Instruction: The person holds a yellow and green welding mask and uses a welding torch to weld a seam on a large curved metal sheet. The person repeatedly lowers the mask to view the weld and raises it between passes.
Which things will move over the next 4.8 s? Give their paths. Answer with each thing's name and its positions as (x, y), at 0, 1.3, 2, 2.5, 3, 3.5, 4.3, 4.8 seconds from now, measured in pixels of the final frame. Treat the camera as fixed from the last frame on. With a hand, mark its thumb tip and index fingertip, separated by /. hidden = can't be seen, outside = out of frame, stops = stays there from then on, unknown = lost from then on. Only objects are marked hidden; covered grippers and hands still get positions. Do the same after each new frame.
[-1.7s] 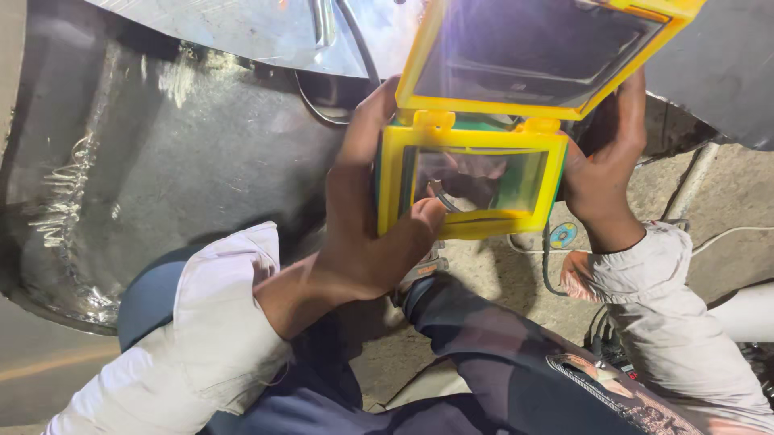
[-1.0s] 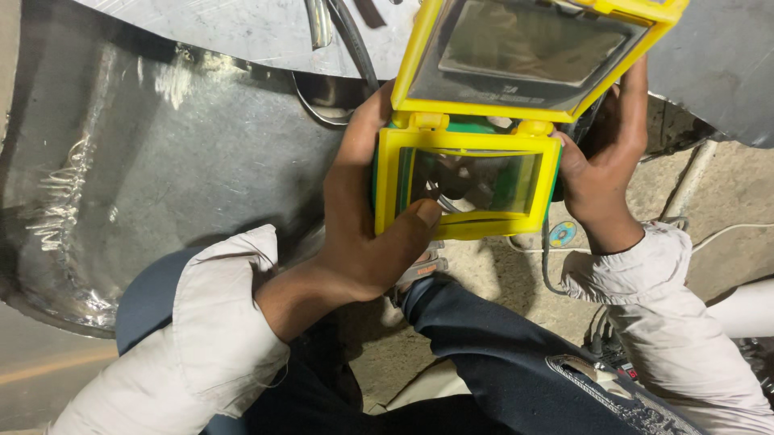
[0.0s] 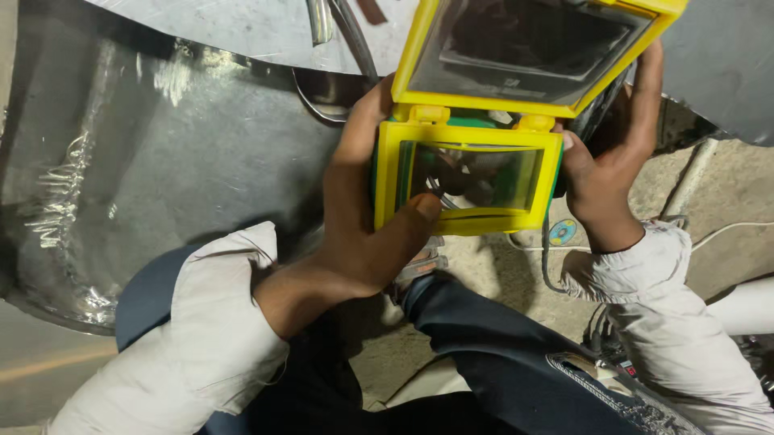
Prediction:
black welding torch: (594, 112) (586, 109) (585, 115) (572, 112) (590, 103) (578, 112) (571, 118) (565, 130)
left hand: (517, 116)/outside (504, 124)/outside (417, 195)/(402, 87) (424, 191)/(399, 84) (522, 131)/outside (494, 132)/outside (438, 184)/(406, 66) (433, 184)/(398, 62)
right hand: (559, 139)/(641, 46) (554, 138)/(636, 46) (538, 121)/(628, 14) (558, 110)/(593, 19) (595, 110)/(633, 28) (554, 143)/(624, 45) (530, 120)/(608, 1) (571, 84)/(572, 9)

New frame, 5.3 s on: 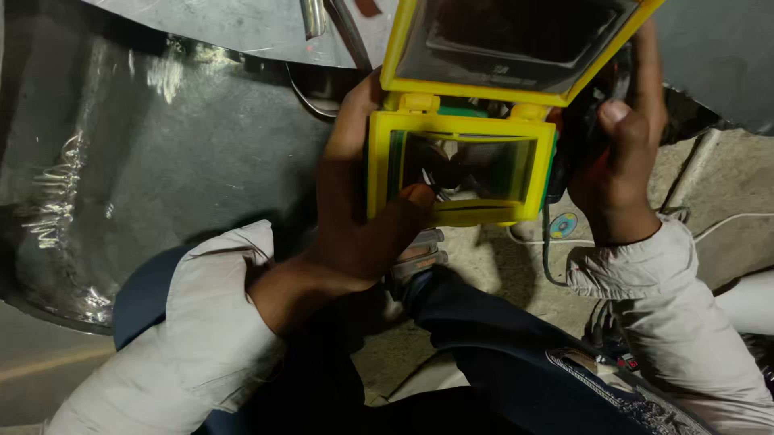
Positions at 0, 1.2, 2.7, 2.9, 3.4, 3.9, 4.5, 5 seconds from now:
yellow and green welding mask: (478, 106) (495, 111) (473, 104) (475, 107) (468, 112) (497, 110) (510, 145) (516, 150)
black welding torch: (585, 109) (600, 99) (576, 111) (580, 108) (567, 106) (605, 98) (615, 41) (589, 17)
left hand: (526, 109)/outside (447, 173)/(404, 24) (485, 124)/outside (553, 79)/outside (429, 176)/(410, 55) (441, 184)/(407, 41) (513, 181)/(512, 5) (483, 205)/(483, 61)
right hand: (612, 106)/(634, 15) (529, 88)/outside (528, 118)/(601, 7) (551, 138)/(629, 29) (524, 114)/outside (551, 111)/outside (569, 127)/(641, 53) (507, 131)/(593, 29)

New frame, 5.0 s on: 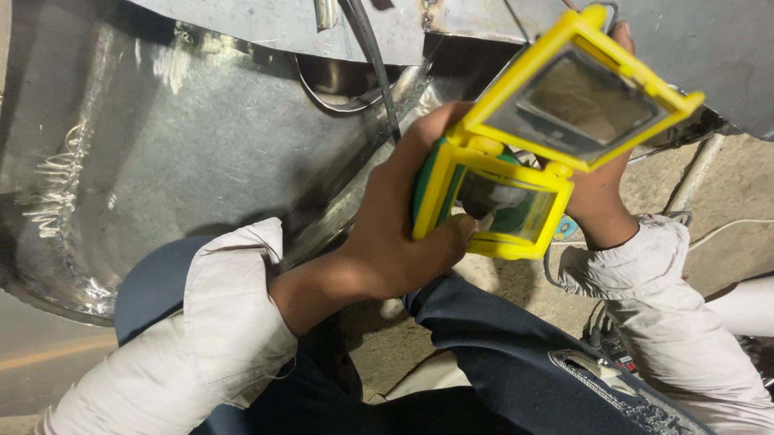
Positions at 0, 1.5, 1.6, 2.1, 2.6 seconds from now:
yellow and green welding mask: (528, 152) (509, 122) (533, 132) (446, 193) (223, 151)
black welding torch: (607, 17) hidden hidden outside (696, 144)
left hand: (492, 207)/(498, 60) (439, 210)/(425, 83) (456, 218)/(441, 83) (372, 283)/(327, 164) (197, 254)/(188, 155)
right hand: (518, 131)/(611, 29) (538, 113)/(587, 72) (574, 96)/(604, 64) (539, 65)/outside (701, 146)/(709, 118)

